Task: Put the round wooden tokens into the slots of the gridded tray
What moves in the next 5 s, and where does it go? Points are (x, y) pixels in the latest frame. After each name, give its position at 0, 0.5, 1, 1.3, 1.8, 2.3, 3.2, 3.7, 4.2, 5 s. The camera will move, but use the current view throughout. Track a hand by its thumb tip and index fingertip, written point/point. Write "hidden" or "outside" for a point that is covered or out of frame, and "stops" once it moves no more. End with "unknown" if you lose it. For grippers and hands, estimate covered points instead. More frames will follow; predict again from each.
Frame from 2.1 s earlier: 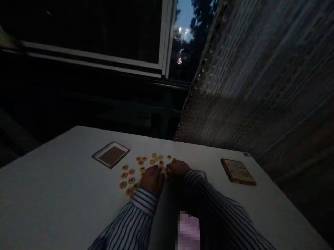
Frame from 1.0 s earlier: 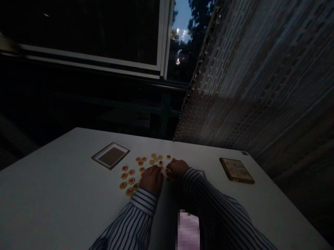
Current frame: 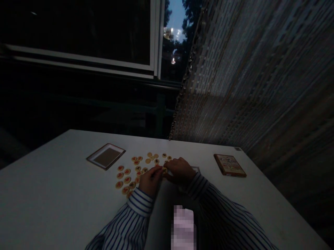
round wooden token: (164, 170) (166, 173) (172, 173) (176, 172) (179, 175) (180, 176) (180, 177) (180, 178) hidden hidden
left hand: (162, 171)/(162, 168) (164, 172)/(164, 169) (171, 173)/(170, 170) (175, 170)/(174, 168) (178, 173)/(177, 172) (179, 176)/(179, 175) (179, 177)/(178, 176) (179, 177)/(179, 177) (176, 181)/(178, 178) (175, 185)/(179, 179)
right hand: (165, 175)/(165, 168) (176, 172)/(174, 165) (182, 170)/(180, 167) (184, 170)/(182, 169) (185, 171)/(183, 170) (183, 176)/(181, 176) (182, 181)/(180, 179) (183, 181)/(182, 180) unknown

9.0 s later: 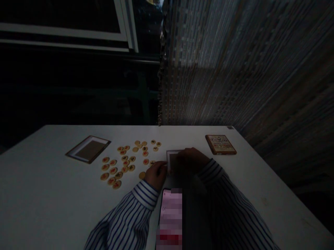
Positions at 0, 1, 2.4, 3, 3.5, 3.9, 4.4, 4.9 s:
left hand: (165, 167)/(167, 163) (166, 171)/(168, 164) (125, 157)/(124, 154) (132, 167)/(130, 162) (132, 170)/(131, 164) (133, 170)/(131, 165) (132, 166)/(131, 160) (132, 167)/(133, 159)
right hand: (180, 163)/(179, 161) (192, 160)/(189, 159) (176, 155)/(175, 156) (147, 171)/(146, 169) (146, 173)/(144, 170) (146, 173)/(144, 170) (147, 172)/(144, 169) (150, 166)/(148, 163)

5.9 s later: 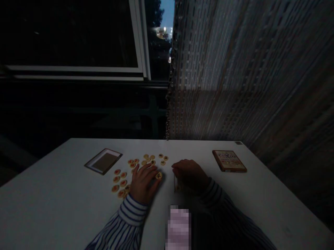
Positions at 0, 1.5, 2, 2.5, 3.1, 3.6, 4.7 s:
round wooden token: (159, 176) (172, 172) (171, 172) (171, 173) (176, 173) hidden hidden
left hand: (157, 180)/(159, 172) (171, 177)/(171, 171) (170, 174)/(170, 172) (169, 174)/(169, 171) (169, 176)/(170, 173) (171, 182)/(173, 176) (171, 185)/(174, 178)
right hand: (175, 171)/(172, 168) (174, 172)/(173, 170) (174, 173)/(172, 173) (171, 176)/(170, 171) (177, 174)/(179, 173) (179, 180)/(181, 179) (179, 182)/(181, 181)

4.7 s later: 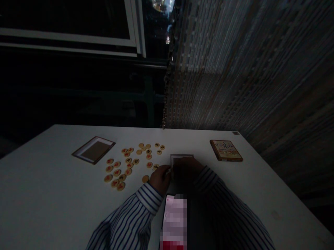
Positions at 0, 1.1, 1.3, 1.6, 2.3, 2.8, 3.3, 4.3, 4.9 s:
left hand: (168, 174)/(171, 167) (168, 175)/(171, 167) (168, 175)/(172, 167) (168, 174)/(173, 168) (169, 171)/(170, 167) (176, 178)/(176, 180) (167, 171)/(169, 170) (156, 169)/(155, 164) (160, 167)/(159, 160)
right hand: (176, 171)/(178, 170) (175, 173)/(178, 171) (175, 173)/(177, 171) (175, 172)/(177, 170) (182, 164)/(182, 162) (185, 163)/(184, 161) (183, 159)/(182, 160) (177, 166)/(172, 163) (177, 165)/(173, 162)

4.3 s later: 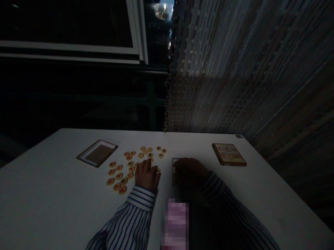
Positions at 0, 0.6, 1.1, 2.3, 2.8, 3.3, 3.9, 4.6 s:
round wooden token: (158, 171) (160, 167) (164, 169) (170, 172) (173, 172) (173, 171) (173, 171) hidden
left hand: (158, 173)/(157, 168) (161, 171)/(160, 164) (166, 172)/(165, 166) (171, 172)/(169, 172) (172, 172)/(171, 172) (173, 174)/(172, 172) stops
right hand: (178, 170)/(174, 167) (178, 169)/(174, 166) (180, 168)/(176, 165) (179, 171)/(177, 169) (178, 173)/(178, 173) (178, 172)/(174, 170) (175, 176)/(173, 171) (180, 176)/(182, 175)

